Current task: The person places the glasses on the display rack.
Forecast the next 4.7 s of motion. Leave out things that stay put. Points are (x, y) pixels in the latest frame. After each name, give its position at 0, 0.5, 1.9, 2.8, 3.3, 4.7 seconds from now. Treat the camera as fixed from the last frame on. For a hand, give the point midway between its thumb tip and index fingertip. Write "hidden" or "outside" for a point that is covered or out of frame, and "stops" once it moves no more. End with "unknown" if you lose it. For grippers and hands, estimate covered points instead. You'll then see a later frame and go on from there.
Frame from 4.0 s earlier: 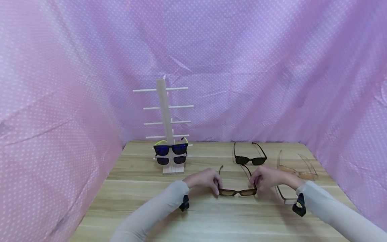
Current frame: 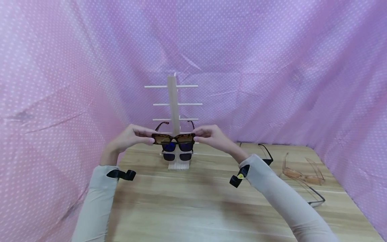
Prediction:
tortoiseshell sunglasses with brown lenses: (174, 138) (173, 132) stops
left hand: (153, 139) (153, 132) (153, 130) (153, 132) (152, 132) (164, 129)
right hand: (191, 137) (189, 131) (188, 130) (188, 131) (189, 131) (210, 134)

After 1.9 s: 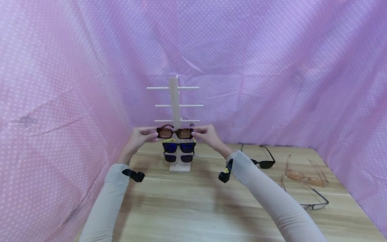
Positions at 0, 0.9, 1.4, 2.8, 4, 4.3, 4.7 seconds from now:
left hand: (154, 132) (155, 134) (154, 134) (166, 131) (233, 154) (235, 156) (239, 159)
right hand: (190, 132) (190, 133) (190, 133) (212, 136) (277, 152) (277, 157) (275, 160)

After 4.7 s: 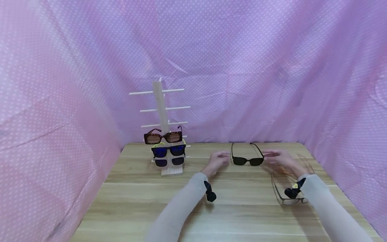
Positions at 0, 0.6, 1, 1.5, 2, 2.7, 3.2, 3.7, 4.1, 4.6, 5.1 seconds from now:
black sunglasses: (248, 161) (246, 161) (241, 163) (236, 162) (232, 159) (230, 149) (224, 141) (212, 133) (198, 131) (181, 136) (163, 138)
left hand: (229, 158) (231, 159) (228, 160) (223, 160) (217, 157) (214, 148) (206, 138) (191, 131) (175, 129) (155, 133) (137, 138)
right hand: (265, 157) (260, 160) (254, 163) (249, 162) (247, 158) (248, 149) (244, 139) (235, 129) (221, 127) (205, 131) (190, 133)

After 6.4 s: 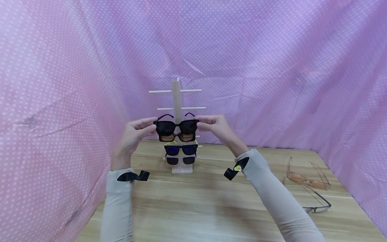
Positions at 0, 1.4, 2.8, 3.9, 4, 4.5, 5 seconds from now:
left hand: (153, 124) (158, 118) (157, 122) (156, 123) (156, 123) (155, 121) (170, 121)
right hand: (194, 122) (195, 116) (195, 122) (196, 122) (196, 122) (199, 121) (212, 124)

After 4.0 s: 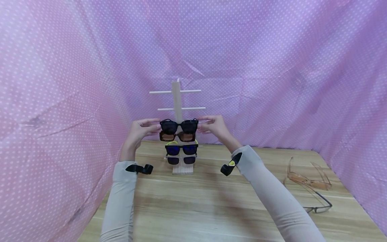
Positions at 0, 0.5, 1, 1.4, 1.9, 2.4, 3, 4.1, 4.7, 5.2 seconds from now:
thin-framed clear eyeglasses: (315, 209) (315, 209) (315, 209) (315, 209) (315, 209) (315, 209) (315, 209) (289, 200) (274, 189) (263, 177)
left hand: (156, 123) (156, 122) (171, 122) (199, 132) (232, 153) (259, 178) (280, 199) (276, 202) (262, 190) (250, 175)
right hand: (196, 122) (199, 121) (212, 125) (237, 134) (275, 157) (306, 184) (323, 199) (303, 196) (289, 187) (278, 174)

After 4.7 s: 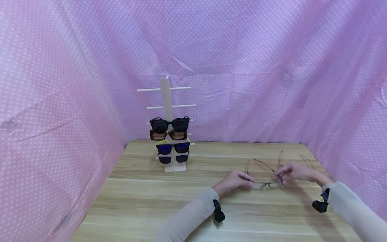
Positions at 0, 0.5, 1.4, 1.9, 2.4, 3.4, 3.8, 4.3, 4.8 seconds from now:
thin-framed clear eyeglasses: (267, 184) (255, 172) (239, 140) (236, 130) (228, 122) (186, 123) (171, 127) (164, 124) (163, 115)
left hand: (254, 185) (242, 171) (222, 135) (218, 125) (206, 118) (159, 118) (144, 125) (136, 121) (138, 114)
right hand: (280, 181) (269, 169) (255, 138) (253, 127) (246, 116) (207, 118) (194, 120) (185, 118) (183, 110)

